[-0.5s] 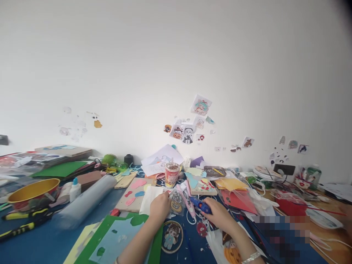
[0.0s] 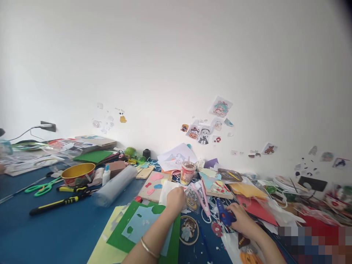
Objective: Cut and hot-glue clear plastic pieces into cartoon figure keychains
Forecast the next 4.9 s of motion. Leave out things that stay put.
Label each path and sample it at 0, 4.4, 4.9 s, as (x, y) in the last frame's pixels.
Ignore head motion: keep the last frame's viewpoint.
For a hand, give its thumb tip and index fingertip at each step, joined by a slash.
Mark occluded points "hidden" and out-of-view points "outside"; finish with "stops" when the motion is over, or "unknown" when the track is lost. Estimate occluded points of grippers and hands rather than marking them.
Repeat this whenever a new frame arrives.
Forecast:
roll of clear plastic film: (115, 186) (115, 182) (128, 156)
left hand: (183, 191)/(182, 194) (126, 174)/(118, 158) (138, 152)/(111, 138)

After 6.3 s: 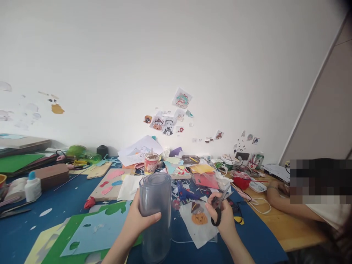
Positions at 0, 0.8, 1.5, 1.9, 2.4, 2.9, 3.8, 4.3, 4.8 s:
roll of clear plastic film: (156, 216) (164, 223) (146, 212) (136, 211) (132, 214) stops
black-handled scissors: (219, 205) (217, 214) (214, 231) (195, 233) (182, 228) (175, 219) (176, 206) (174, 203) (174, 202)
left hand: (161, 208)/(149, 184) (179, 192)/(178, 172) (155, 176)/(151, 185) (134, 177)/(133, 184) (126, 177)/(125, 183) (126, 178)/(123, 183) (127, 178)/(125, 181) (128, 177)/(125, 181) (132, 181)/(128, 183)
right hand: (205, 204)/(209, 201) (206, 210)/(207, 208) (205, 231)/(204, 223) (192, 240)/(189, 219) (176, 244)/(176, 216) (168, 236)/(171, 211) (168, 222)/(181, 210) (167, 218)/(178, 209) (168, 217)/(178, 209)

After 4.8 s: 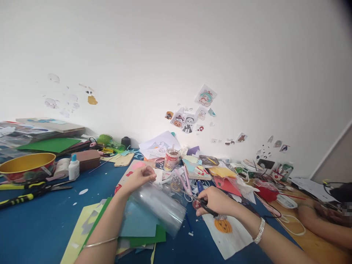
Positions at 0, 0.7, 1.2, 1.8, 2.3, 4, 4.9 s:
black-handled scissors: (201, 203) (200, 201) (198, 199) (196, 199) (193, 196) (189, 188) (195, 188)
right hand: (196, 218)/(204, 211) (193, 213)/(202, 209) (191, 211)/(204, 208) (188, 211)/(199, 207) (187, 210)/(185, 192) (182, 198)/(182, 182) (191, 201)/(198, 198)

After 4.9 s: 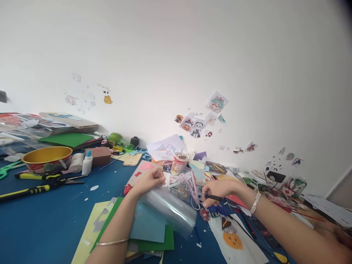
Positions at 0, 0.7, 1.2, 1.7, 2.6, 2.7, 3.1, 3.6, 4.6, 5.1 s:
black-handled scissors: (208, 195) (199, 194) (195, 195) (193, 194) (188, 193) (188, 193) (189, 191) (186, 189) (181, 188) (180, 187)
left hand: (167, 178)/(163, 180) (168, 178)/(162, 180) (168, 178)/(162, 180) (168, 178)/(162, 180) (167, 173)/(164, 180) (166, 173)/(164, 181) (167, 173)/(164, 180) (166, 172)/(166, 176) (164, 170)/(167, 173) (163, 170)/(167, 172)
right hand: (204, 209)/(210, 207) (194, 206)/(204, 198) (189, 206)/(199, 200) (186, 205)/(195, 200) (181, 203)/(192, 199) (180, 204)/(191, 199) (182, 201)/(192, 196) (179, 199)/(190, 195) (175, 199)/(178, 187) (172, 198)/(185, 192)

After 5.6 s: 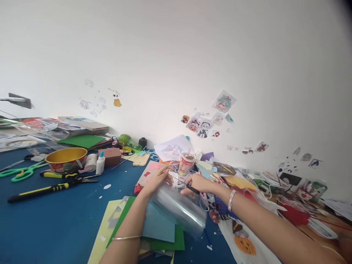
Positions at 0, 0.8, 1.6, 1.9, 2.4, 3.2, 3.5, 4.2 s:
roll of clear plastic film: (181, 210) (180, 208) (180, 207) (180, 207) (181, 205) (181, 204) stops
black-handled scissors: (187, 186) (185, 184) (184, 183) (183, 184) (181, 181) (181, 180) (179, 180) (177, 178)
left hand: (172, 169)/(175, 170) (171, 168)/(175, 167) (170, 166)/(175, 167) (168, 165)/(175, 167) stops

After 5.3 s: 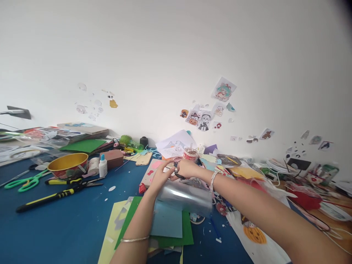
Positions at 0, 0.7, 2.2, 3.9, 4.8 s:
roll of clear plastic film: (185, 197) (185, 196) (186, 197) (128, 171) (124, 166)
black-handled scissors: (177, 171) (175, 171) (200, 165) (237, 176) (231, 176)
left hand: (176, 166)/(175, 160) (171, 166)/(174, 164) (174, 167)/(167, 155) (138, 158)/(129, 165) (140, 169)/(132, 167)
right hand: (171, 181)/(176, 175) (171, 179)/(178, 174) (193, 166)/(194, 161) (230, 170)/(233, 170) (224, 171)/(226, 170)

